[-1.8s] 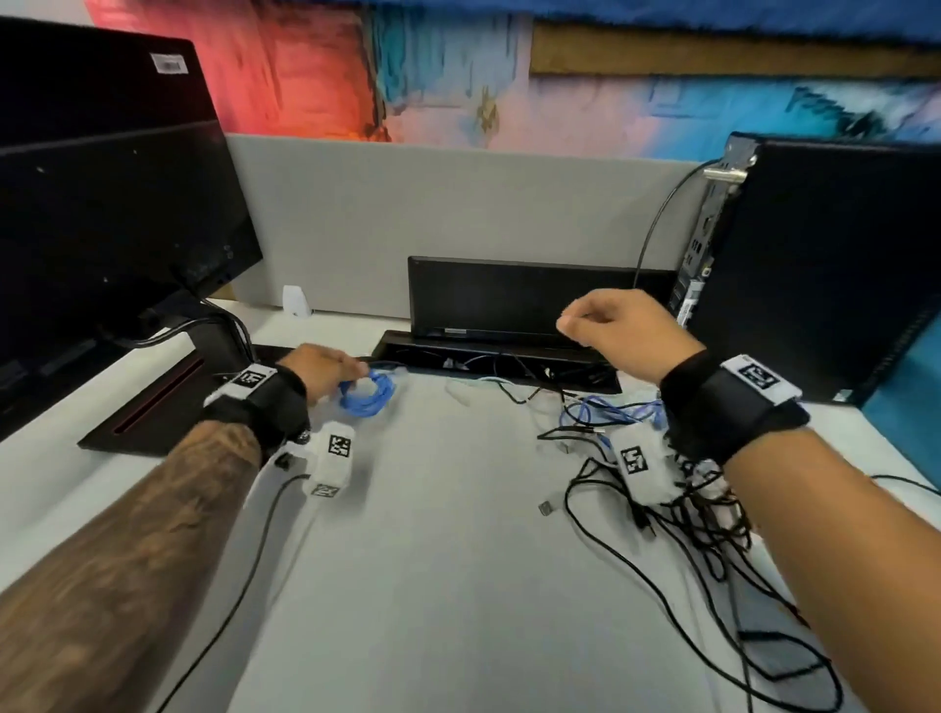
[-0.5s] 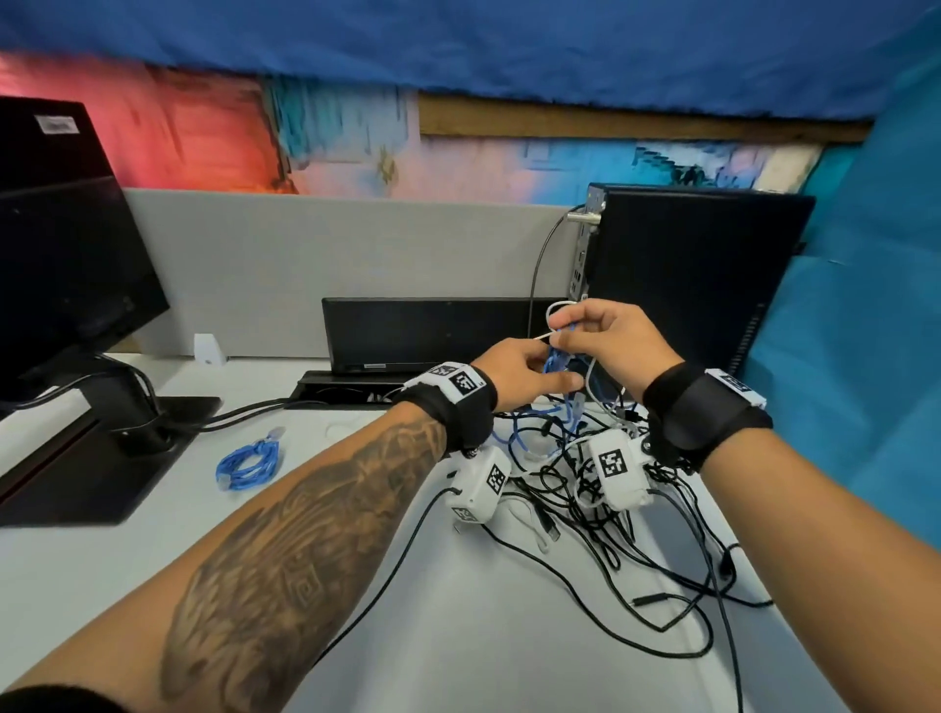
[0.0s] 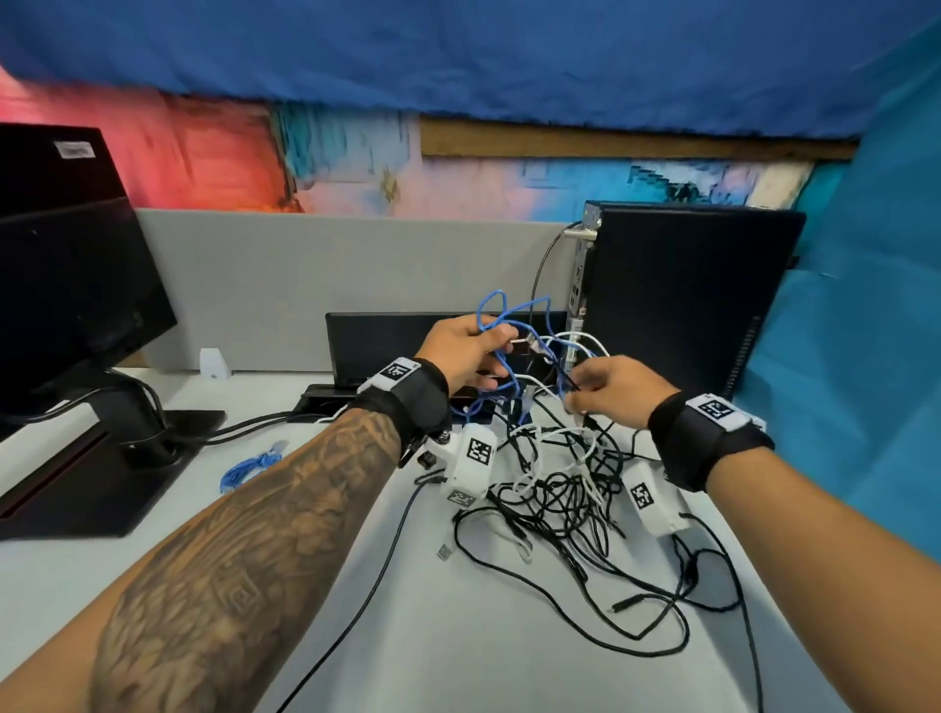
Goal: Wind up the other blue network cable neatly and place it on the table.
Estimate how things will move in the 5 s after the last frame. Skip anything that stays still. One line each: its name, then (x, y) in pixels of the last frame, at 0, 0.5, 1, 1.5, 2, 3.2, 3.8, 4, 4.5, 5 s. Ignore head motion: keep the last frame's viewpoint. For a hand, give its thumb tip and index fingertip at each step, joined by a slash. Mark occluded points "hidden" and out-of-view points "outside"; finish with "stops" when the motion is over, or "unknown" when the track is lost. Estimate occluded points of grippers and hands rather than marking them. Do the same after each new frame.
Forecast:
loose blue network cable: (512, 341) (505, 334) (537, 324) (537, 318) (544, 303) (618, 274) (564, 269) (545, 273) (510, 299) (446, 242)
tangle of black and white cables: (566, 492) (561, 494) (565, 507) (568, 507) (563, 508) (561, 495) (556, 508) stops
left hand: (508, 328)/(513, 334) (498, 317)/(512, 326) (539, 311)/(548, 309) (523, 326)/(529, 310) (537, 344)/(542, 347) (499, 390)/(488, 399) (557, 332)/(563, 333) (508, 244)/(549, 292) (507, 299)/(503, 318) (458, 258)/(465, 280)
right hand: (565, 402)/(570, 391) (588, 372)/(588, 382) (539, 351)/(540, 355) (535, 341)/(543, 351) (537, 317)/(547, 337) (633, 259)/(627, 268) (566, 240)/(565, 249) (544, 256)/(546, 268) (505, 366)/(497, 332) (489, 372)/(512, 383)

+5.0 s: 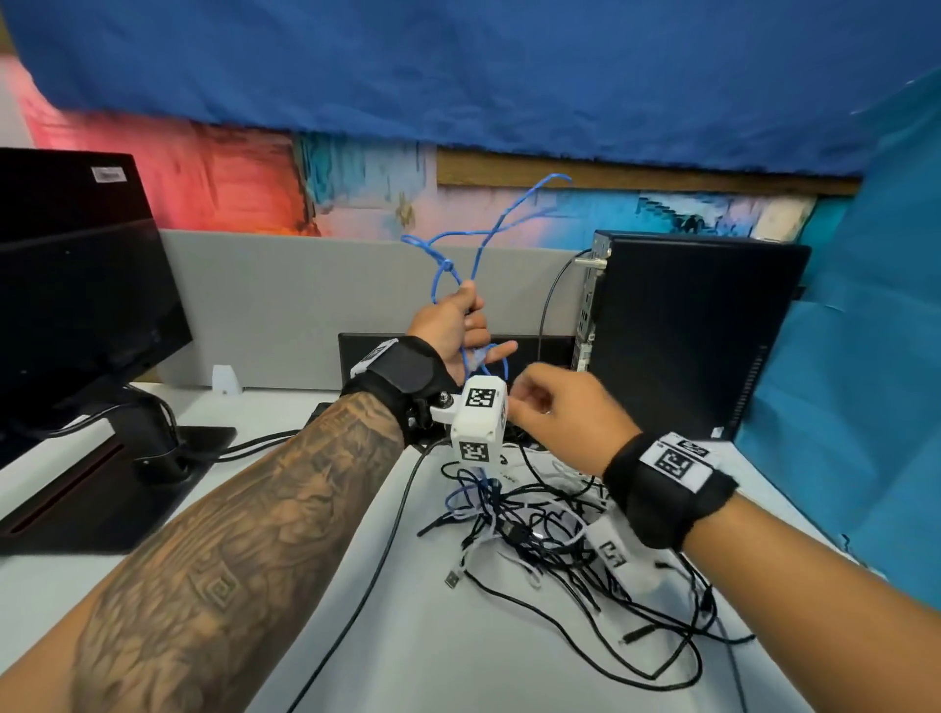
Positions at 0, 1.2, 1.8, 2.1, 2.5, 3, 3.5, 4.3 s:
loose blue network cable: (465, 272) (434, 212) (517, 354) (493, 340) (422, 293) (453, 313) (461, 322) (444, 324)
tangle of black and white cables: (559, 541) (559, 541) (559, 541) (555, 547) (551, 529) (535, 542) (530, 547) (568, 534)
left hand: (474, 285)/(481, 307) (437, 191)/(447, 222) (518, 397)/(518, 389) (493, 363)/(507, 365) (432, 303)/(442, 312) (464, 330)/(468, 336) (471, 333)/(468, 342) (439, 332)/(438, 339)
right hand: (502, 397)/(525, 408) (473, 401)/(469, 391) (515, 337)/(510, 353) (504, 366)/(504, 371) (563, 452)/(572, 458) (476, 393)/(485, 419) (487, 363)/(470, 397) (561, 442)/(580, 452)

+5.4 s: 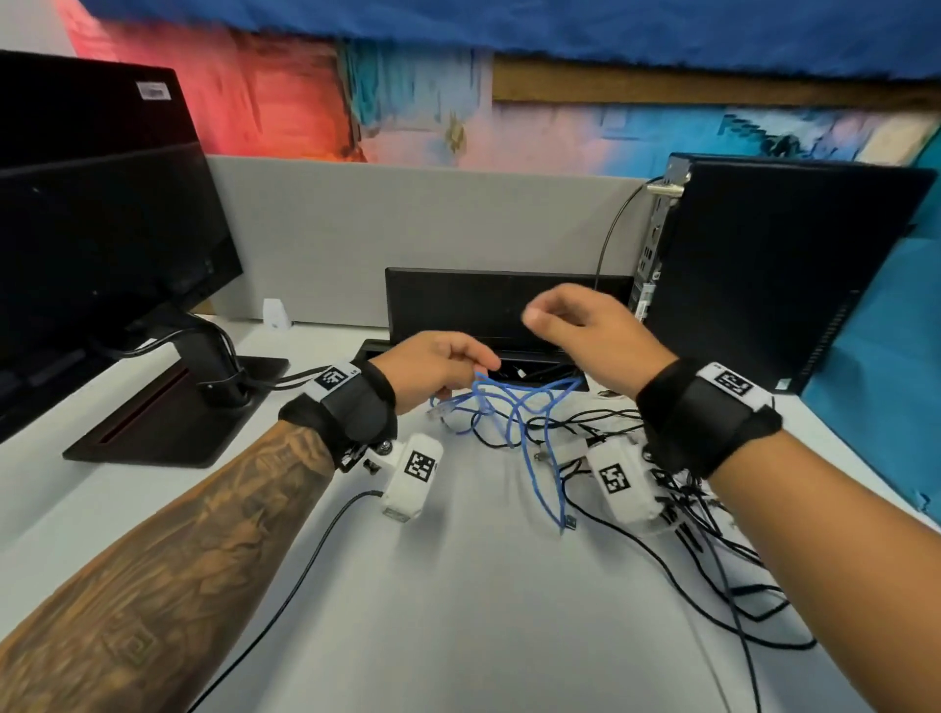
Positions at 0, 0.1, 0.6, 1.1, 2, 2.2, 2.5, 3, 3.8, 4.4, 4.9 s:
loose blue network cable: (512, 412) (494, 406) (514, 374) (513, 428) (454, 418) (488, 377) (484, 324) (448, 349) (495, 368) (456, 368) (453, 349)
left hand: (477, 383)/(497, 369) (471, 361)/(488, 343) (446, 361)/(450, 385) (466, 338)/(476, 359) (413, 325)/(428, 322) (451, 337)/(467, 347) (459, 304)/(476, 312) (387, 283)/(393, 276) (464, 319)/(481, 342) (403, 278)/(405, 272) (371, 249)/(383, 240)
right hand: (525, 319)/(529, 318) (480, 354)/(488, 354) (550, 319)/(552, 338) (486, 328)/(499, 353) (444, 409)/(469, 428) (480, 330)/(480, 342) (507, 294)/(501, 308) (469, 339)/(467, 370) (497, 303)/(507, 333) (473, 336)/(471, 352) (433, 344)/(437, 348)

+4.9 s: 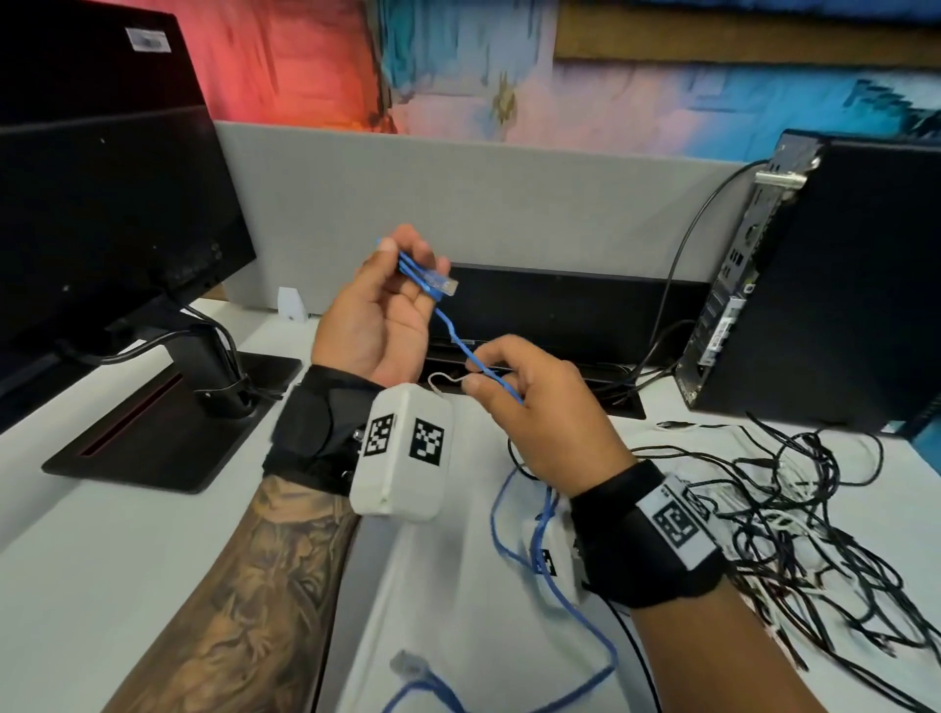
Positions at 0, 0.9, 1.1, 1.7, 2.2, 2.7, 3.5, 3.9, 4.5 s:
loose blue network cable: (493, 382) (543, 406) (575, 382) (499, 398) (590, 349) (469, 318) (519, 354) (480, 325) (515, 344)
left hand: (394, 248)/(411, 238) (492, 343)/(507, 380) (519, 355)/(526, 393) (380, 278)/(396, 267) (523, 345)/(495, 373) (381, 273)/(360, 312) (503, 331)/(517, 370) (452, 285)/(466, 286) (502, 316)/(513, 357)
right hand: (467, 374)/(472, 379) (551, 332)/(549, 364) (572, 314)/(564, 334) (477, 400)/(485, 418) (574, 303)/(553, 307) (581, 332)/(590, 346) (560, 324)/(548, 341) (512, 360)/(494, 376) (542, 326)/(531, 348)

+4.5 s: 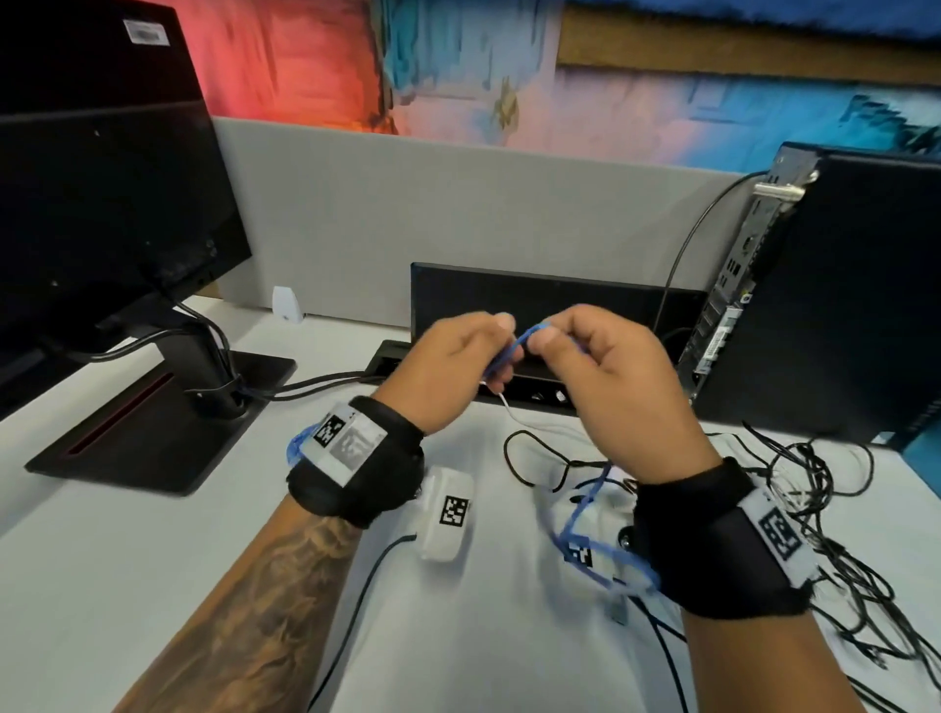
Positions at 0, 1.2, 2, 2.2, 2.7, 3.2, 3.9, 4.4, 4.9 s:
loose blue network cable: (515, 350) (542, 357) (490, 347) (494, 350) (508, 351) (475, 338) (514, 360) (533, 363) (520, 364)
left hand: (502, 322)/(512, 363) (523, 338)/(516, 384) (472, 288)/(472, 343) (483, 293)/(488, 343) (498, 289)/(478, 341) (445, 278)/(443, 319) (497, 308)/(495, 358) (511, 310)/(517, 362) (549, 345)/(530, 350)
right hand: (542, 333)/(531, 354) (572, 329)/(570, 321) (515, 356)/(496, 360) (513, 354)/(514, 379) (519, 349)/(518, 370) (553, 368)/(542, 376) (579, 330)/(563, 314) (538, 328)/(548, 314) (565, 322)/(557, 284)

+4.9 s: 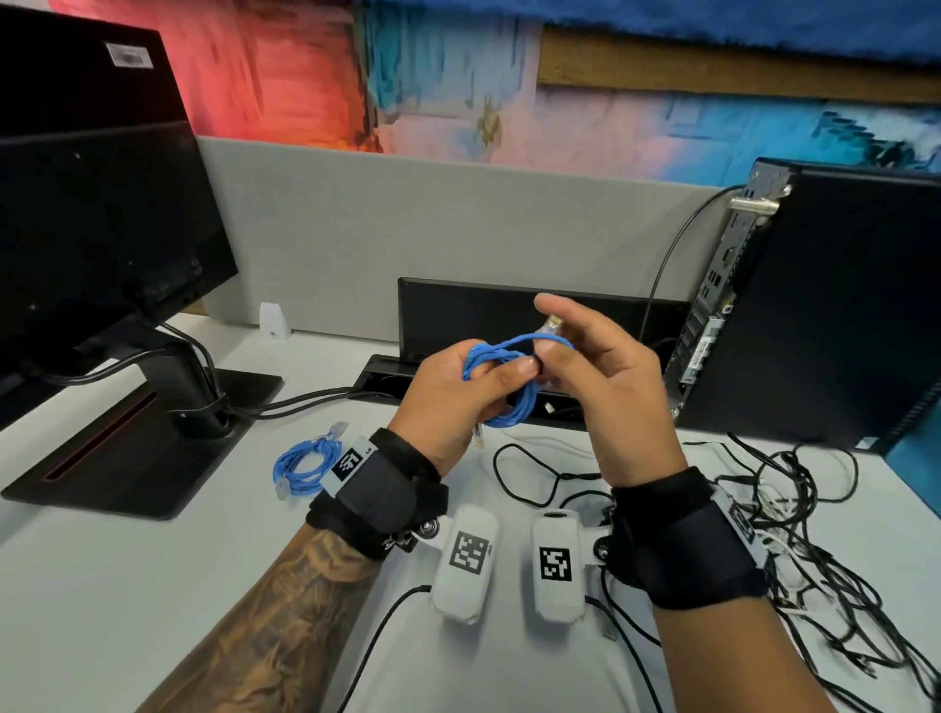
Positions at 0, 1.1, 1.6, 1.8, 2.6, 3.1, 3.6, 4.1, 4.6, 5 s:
loose blue network cable: (504, 379) (491, 378) (502, 372) (509, 373) (528, 377) (520, 376) (520, 379) (496, 360) (497, 360) (498, 379)
left hand: (533, 361)/(515, 365) (492, 345)/(512, 369) (495, 333)/(516, 350) (501, 334)/(523, 349) (536, 354)/(539, 356) (535, 343)/(538, 349) (504, 341)/(534, 354) (484, 322)/(508, 319) (483, 335)/(494, 326) (497, 357)/(510, 329)
right hand: (548, 337)/(539, 300) (662, 315)/(660, 301) (559, 345)/(552, 338) (544, 356)/(545, 336) (565, 321)/(576, 336) (590, 306)/(556, 319) (664, 266)/(629, 280) (529, 354)/(515, 348) (514, 368)/(514, 358) (527, 365)/(525, 358)

